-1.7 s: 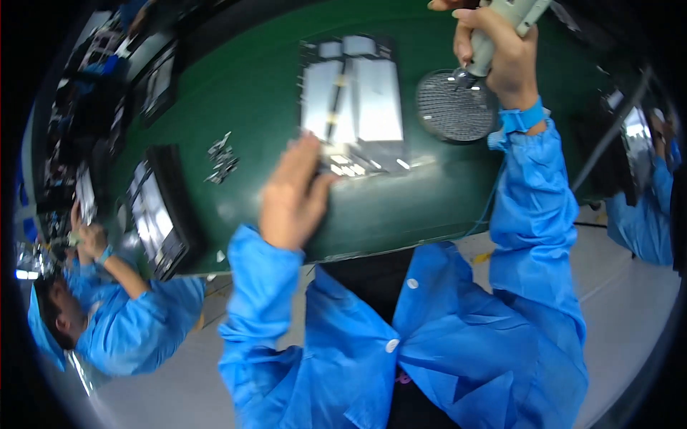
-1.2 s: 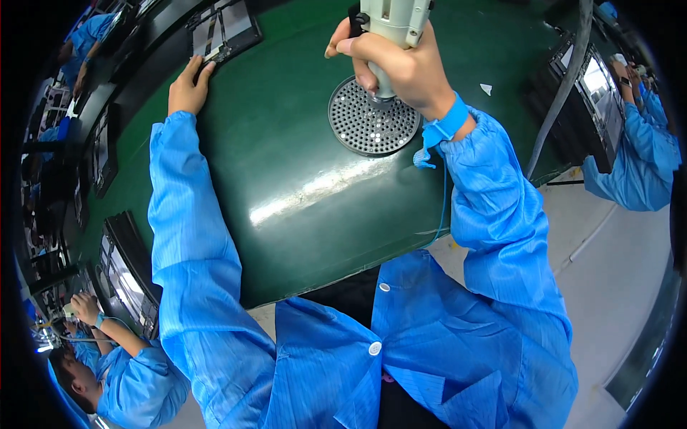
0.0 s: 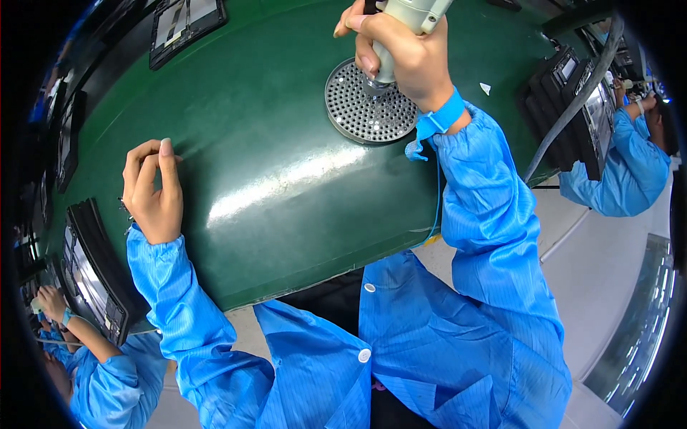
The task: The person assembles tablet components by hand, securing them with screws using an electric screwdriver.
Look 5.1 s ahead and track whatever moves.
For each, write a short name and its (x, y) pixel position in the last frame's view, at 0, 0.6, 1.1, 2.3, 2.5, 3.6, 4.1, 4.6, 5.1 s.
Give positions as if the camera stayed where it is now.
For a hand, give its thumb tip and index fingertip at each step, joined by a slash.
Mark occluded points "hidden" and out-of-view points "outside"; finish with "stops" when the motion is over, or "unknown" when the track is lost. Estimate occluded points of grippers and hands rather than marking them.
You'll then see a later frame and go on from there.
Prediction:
grey electric screwdriver: (403, 24) (448, 12) (413, 10) (394, 48) (404, 42) (400, 48) (398, 42) (401, 39) outside
left hand: (165, 144)/(166, 149) (103, 196)/(96, 187) (350, 136)/(331, 107) (354, 123)/(345, 112) (366, 131)/(349, 103) (356, 121)/(348, 111) (356, 122)/(348, 113) (358, 128)/(349, 116) (277, 73)/(288, 40)
right hand: (360, 17)/(350, 25) (398, 5)/(375, 19) outside/(325, 7) (341, 6)/(316, 13) outside (357, 2)/(333, 9) outside/(332, 6) (355, 9)/(333, 12) (340, 13)/outside

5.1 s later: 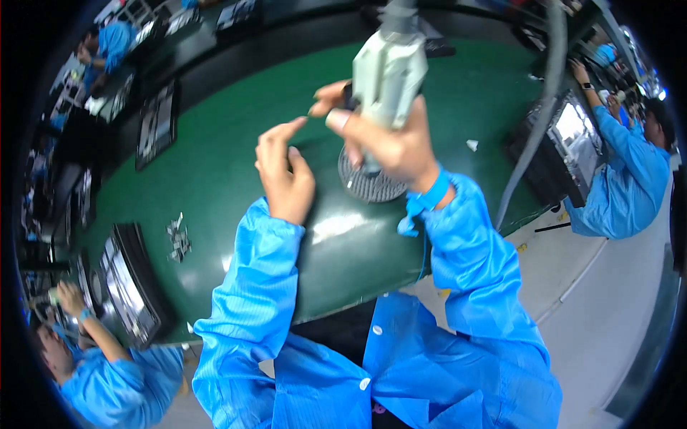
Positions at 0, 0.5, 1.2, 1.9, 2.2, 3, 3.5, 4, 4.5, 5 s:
grey electric screwdriver: (386, 80) (452, 83) (433, 82) (406, 86) (408, 83) (383, 79) (281, 116) (202, 194) (210, 207) (214, 212)
black tablet frame with silver panels: (429, 39) (413, 25) (235, 149) (301, 268) stops
small metal bracket: hidden hidden hidden (178, 269) (171, 275) (233, 176) (247, 195) (243, 200) hidden hidden
left hand: (294, 147)/(301, 120) (388, 38)/(350, 39) (228, 165)/(228, 155) (183, 270)/(172, 267) (166, 276)/(165, 273) (226, 184)/(229, 177) (237, 205)/(239, 195) (236, 206)/(242, 199) (230, 203)/(238, 195) (230, 202)/(238, 193)
right hand: (329, 116)/(322, 101) (363, 99)/(362, 78) (389, 85)/(383, 65) (368, 94)/(358, 78) (363, 91)/(352, 74) (339, 98)/(327, 80) (238, 131)/(236, 131) (165, 168)/(167, 173) (165, 166)/(173, 179) (161, 174)/(169, 181)

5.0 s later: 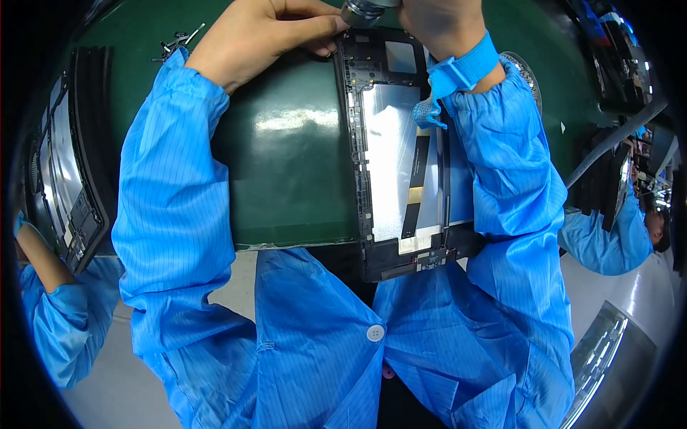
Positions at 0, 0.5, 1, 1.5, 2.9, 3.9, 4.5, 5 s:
grey electric screwdriver: (370, 6) (356, 20) (349, 6) outside (580, 67) (571, 71) (570, 69) (584, 55)
left hand: (320, 27)/(327, 24) (309, 27)/(315, 31) (308, 29)/(312, 34) (355, 154)/(330, 77) outside (313, 3)/outside unknown
right hand: outside outside outside outside (559, 42)/(550, 38) (559, 41)/(549, 39) (555, 40)/(545, 38) (555, 40)/(547, 32)

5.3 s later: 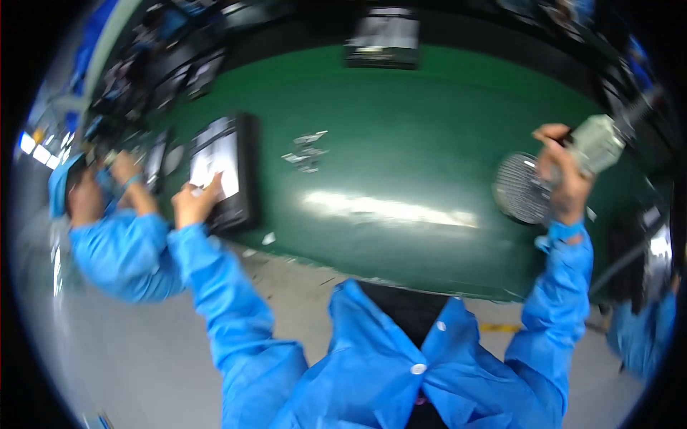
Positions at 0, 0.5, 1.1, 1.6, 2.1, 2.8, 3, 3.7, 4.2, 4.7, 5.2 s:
grey electric screwdriver: (590, 148) (561, 136) (591, 147) (585, 144) (551, 129) (581, 151) (574, 156) (591, 111) (586, 112) (588, 117) (585, 125)
black tablet frame with silver panels: hidden hidden hidden hidden hidden (585, 94) (577, 73) (425, 207) (432, 213) stops
small metal bracket: hidden hidden hidden hidden hidden hidden hidden hidden (302, 168) (284, 157) (297, 165)
left hand: (203, 187)/(180, 189) (219, 202)/(178, 184) (227, 215)/(186, 191) (225, 206)/(171, 186) (475, 65)/(468, 55) (592, 100)/(576, 91) (576, 71)/(567, 74) (392, 241)/(383, 211) (305, 172)/(298, 167) (288, 167)/(286, 166) (300, 170)/(295, 168)
right hand: (552, 139)/(545, 130) (532, 138)/(531, 130) (549, 144)/(546, 133) (548, 138)/(541, 124) (528, 137)/(528, 129) (567, 139)/(585, 126) (566, 138)/(578, 126) (558, 94)/(551, 81) (553, 102)/(545, 88) (558, 109)/(549, 91) (557, 112)/(553, 100)

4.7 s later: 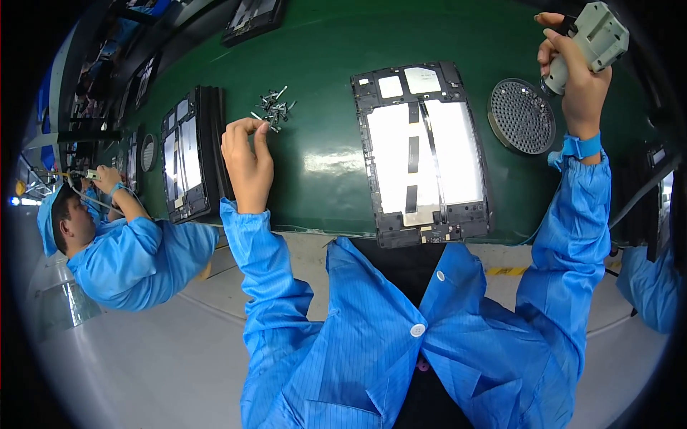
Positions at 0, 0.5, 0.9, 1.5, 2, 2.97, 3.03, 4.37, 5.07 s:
grey electric screwdriver: (587, 45) (585, 51) (586, 60) (580, 60) (577, 63) (604, 58) (596, 56) hidden (556, 45)
small metal bracket: (259, 118) (276, 124) (259, 115) (281, 92) (285, 88) (270, 117) (269, 121) (371, 58) (369, 75)
left hand: (264, 128)/(263, 127) (280, 129)/(274, 128) (250, 119)/(250, 118) (276, 99)/(271, 95) (290, 82)/(285, 80) (258, 138)/(256, 130) (271, 134)/(266, 124) (366, 68)/(362, 55) (360, 80)/(364, 72)
right hand: (553, 34)/(540, 16) (552, 37)/(545, 25) (559, 38)/(548, 26) (554, 38)/(544, 26) (548, 34)/(541, 26) (560, 42)/(545, 28) (565, 45)/(551, 27) unknown

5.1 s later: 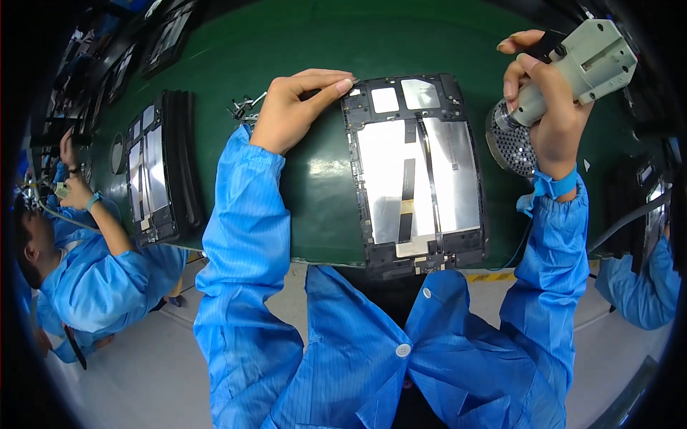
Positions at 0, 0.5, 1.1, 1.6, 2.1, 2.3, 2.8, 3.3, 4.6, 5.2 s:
grey electric screwdriver: (574, 70) (541, 48) (388, 76) (377, 103) (368, 113) (372, 110) (379, 84) (547, 66) (575, 116) (571, 118)
black tablet frame with silver panels: (415, 175) (415, 175) (415, 175) (415, 175) (415, 175) (415, 175) (415, 175) (420, 161) outside outside
small metal bracket: (355, 82) (356, 83) (378, 114) hidden hidden hidden hidden hidden hidden hidden
left hand: (345, 87)/(349, 78) (346, 89)/(345, 82) (367, 119)/(370, 112) (360, 111)/(365, 105) (357, 110)/(362, 102) (356, 109)/(360, 101) (352, 110)/(352, 101) (397, 252)/(395, 213) (343, 69)/(350, 54) (345, 73)/(353, 57)
right hand: (533, 59)/(513, 42) (489, 33)/(474, 17) (345, 24)/(332, 43) (346, 22)/(333, 44) (329, 29)/(324, 49) (331, 28)/(328, 52) (320, 33)/(320, 47) (552, 4)/outside (564, 84)/(552, 82) (559, 82)/(546, 81)

